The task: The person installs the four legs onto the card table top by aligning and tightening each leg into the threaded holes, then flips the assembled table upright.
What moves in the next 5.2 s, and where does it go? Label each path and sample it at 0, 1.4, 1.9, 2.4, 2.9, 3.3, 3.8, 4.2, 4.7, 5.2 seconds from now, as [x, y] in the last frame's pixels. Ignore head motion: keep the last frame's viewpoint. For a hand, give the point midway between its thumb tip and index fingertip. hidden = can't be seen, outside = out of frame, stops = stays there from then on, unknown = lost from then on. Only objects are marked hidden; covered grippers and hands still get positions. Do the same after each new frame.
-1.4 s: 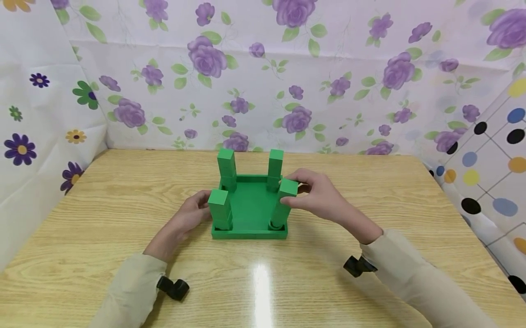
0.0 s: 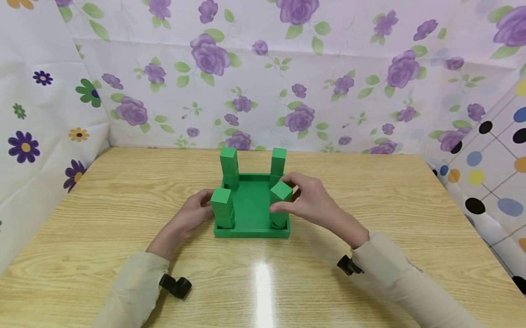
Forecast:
right hand: [272, 198] [273, 194] [279, 190] [281, 198] [280, 185] [272, 183] [279, 190] [281, 183] [277, 185] [273, 192]

